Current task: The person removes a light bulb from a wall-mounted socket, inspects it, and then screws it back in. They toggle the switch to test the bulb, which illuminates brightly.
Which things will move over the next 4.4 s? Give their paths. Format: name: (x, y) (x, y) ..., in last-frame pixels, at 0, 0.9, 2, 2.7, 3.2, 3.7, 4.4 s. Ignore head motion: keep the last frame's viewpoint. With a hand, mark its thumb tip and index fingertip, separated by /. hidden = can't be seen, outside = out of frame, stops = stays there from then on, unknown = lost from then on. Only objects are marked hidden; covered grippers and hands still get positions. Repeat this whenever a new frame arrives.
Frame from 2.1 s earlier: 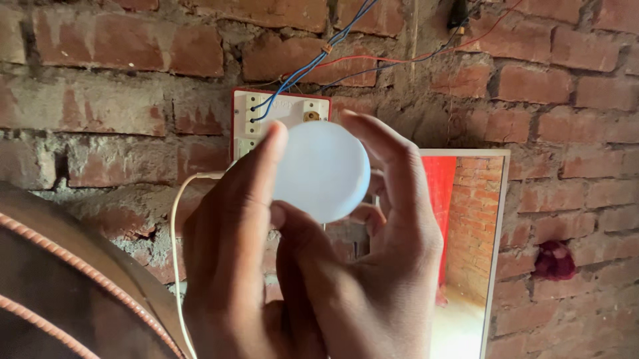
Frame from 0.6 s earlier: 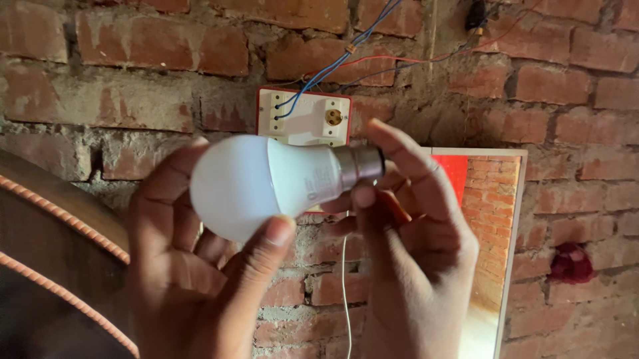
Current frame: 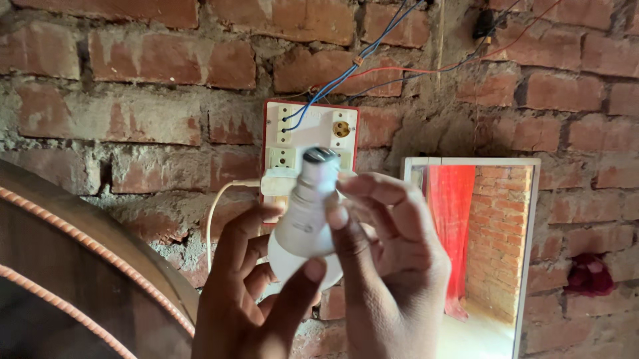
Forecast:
white LED light bulb: (308, 224) (298, 186) (308, 125) (317, 136) (346, 155) (353, 161) (330, 185)
left hand: (319, 265)/(279, 209) (273, 193)/(277, 167) (272, 143)/(246, 123) (273, 159)/(238, 130) (372, 191)/(338, 140) (374, 197)/(346, 141) (269, 194)/(310, 180)
right hand: (337, 215)/(351, 185) (318, 224)/(349, 149) (329, 129)/(343, 95) (337, 131)/(364, 83) (394, 163)/(352, 135) (392, 172)/(356, 149) (324, 211)/(377, 145)

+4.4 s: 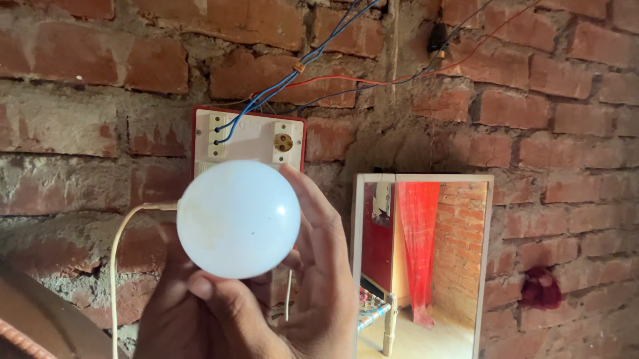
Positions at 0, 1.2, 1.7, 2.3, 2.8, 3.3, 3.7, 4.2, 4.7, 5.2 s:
white LED light bulb: (239, 219) (208, 201) (276, 215) (228, 202) (245, 209) (249, 203) (235, 211) (245, 208) (240, 218) (243, 224)
left hand: (168, 228)/(226, 209) (232, 235)/(151, 158) (270, 238)/(223, 178) (241, 262)/(239, 208) (220, 213)/(204, 165) (234, 224)/(209, 174) (224, 236)/(179, 172) (208, 230)/(188, 181) (201, 236)/(181, 193) (199, 243)/(193, 196)
right hand: (195, 271)/(292, 172) (244, 249)/(270, 176) (326, 228)/(380, 175) (220, 261)/(256, 174) (294, 231)/(294, 174) (290, 222)/(308, 162) (275, 235)/(296, 167) (282, 241)/(313, 162) (272, 248)/(308, 173) (271, 253)/(307, 179)

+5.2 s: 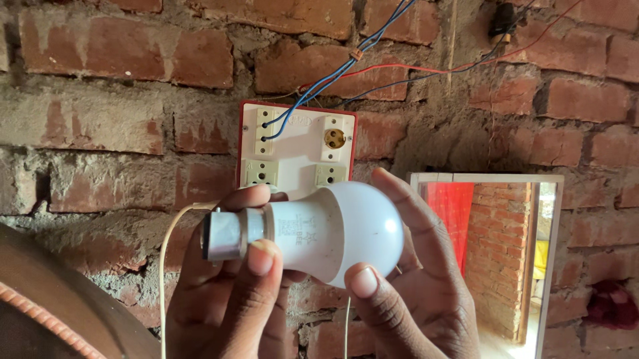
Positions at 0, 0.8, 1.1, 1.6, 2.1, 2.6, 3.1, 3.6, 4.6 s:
white LED light bulb: (315, 234) (338, 248) (347, 248) (347, 248) (354, 244) (382, 227) (305, 231) (243, 221) (267, 221)
left hand: (267, 256)/(255, 200) (299, 262)/(279, 196) (312, 268)/(288, 202) (332, 273)/(284, 191) (312, 280)/(259, 203) (399, 338)/(309, 200) (344, 329)/(229, 166) (244, 279)/(166, 191) (259, 282)/(244, 224)
right hand: (357, 273)/(384, 182) (394, 289)/(391, 201) (381, 290)/(406, 197) (387, 296)/(405, 195) (403, 305)/(449, 165) (375, 272)/(465, 175) (345, 292)/(378, 162) (329, 251)/(339, 174) (283, 277)/(316, 164)

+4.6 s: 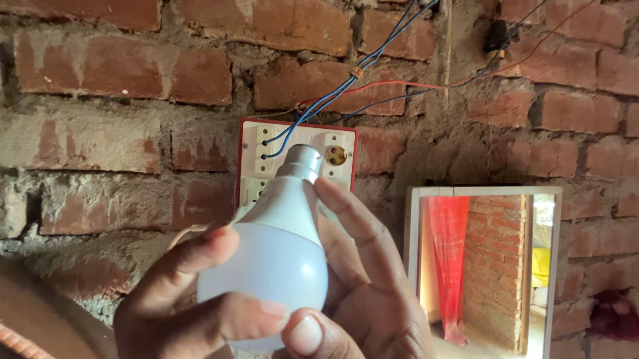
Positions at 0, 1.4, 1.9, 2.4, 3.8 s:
white LED light bulb: (275, 249) (433, 93) (349, 141) (351, 160) (363, 162)
left hand: (266, 313)/(248, 250) (346, 275)/(341, 180) (311, 300)/(317, 241) (309, 290)/(304, 219) (341, 262)/(321, 186)
right hand: (299, 317)/(325, 188) (422, 149)/(434, 54) (330, 194)/(342, 108) (333, 208)/(343, 131) (346, 215)/(356, 137)

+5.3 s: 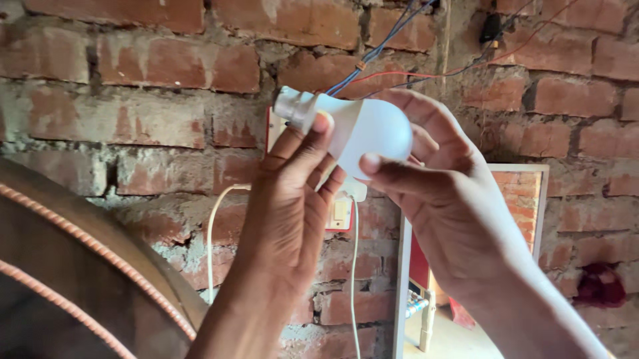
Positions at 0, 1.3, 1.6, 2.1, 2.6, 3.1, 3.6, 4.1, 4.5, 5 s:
white LED light bulb: (351, 132) (361, 130) (366, 139) (365, 134) (375, 131) (376, 133) (369, 133) (358, 129) (366, 134) (376, 131)
left hand: (322, 129)/(325, 114) (357, 240)/(329, 189) (356, 233)/(313, 192) (310, 233)/(304, 167) (309, 214)/(295, 155) (314, 215)/(299, 163) (316, 220)/(303, 168) (318, 208)/(305, 162) (311, 173)/(295, 131) (312, 198)/(310, 157)
right hand: (367, 168)/(382, 94) (377, 128)/(375, 109) (380, 137)/(383, 119) (366, 151)/(379, 112) (369, 160)/(382, 105) (371, 150)/(385, 103) (366, 161)/(374, 104) (359, 154)/(357, 96) (366, 161)/(361, 101) (380, 156)/(377, 100)

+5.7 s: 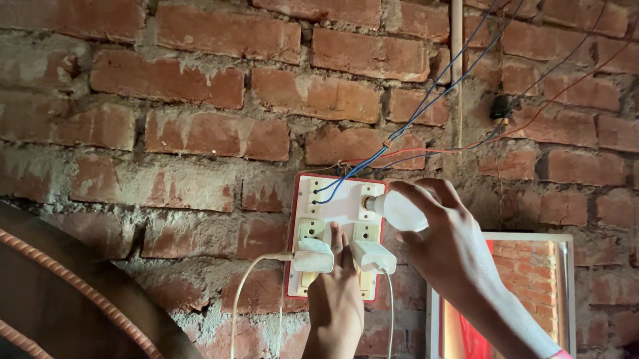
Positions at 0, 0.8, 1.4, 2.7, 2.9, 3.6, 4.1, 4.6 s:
white LED light bulb: (401, 209) (393, 203) (389, 203) (387, 201) (385, 202) (385, 203) (388, 206) (390, 207)
left hand: (351, 245)/(333, 225) (344, 246)/(333, 226) (347, 263)/(340, 227) (349, 271)/(343, 228) (349, 273)/(341, 229) (348, 263)/(339, 227) (343, 276)/(339, 229) (348, 283)/(342, 228)
right hand: (405, 233)/(394, 181) (404, 230)/(384, 183) (400, 231)/(381, 183) (394, 233)/(376, 177) (384, 232)/(381, 177) (378, 225)/(384, 170) (381, 230)/(386, 177) (380, 231)/(388, 177)

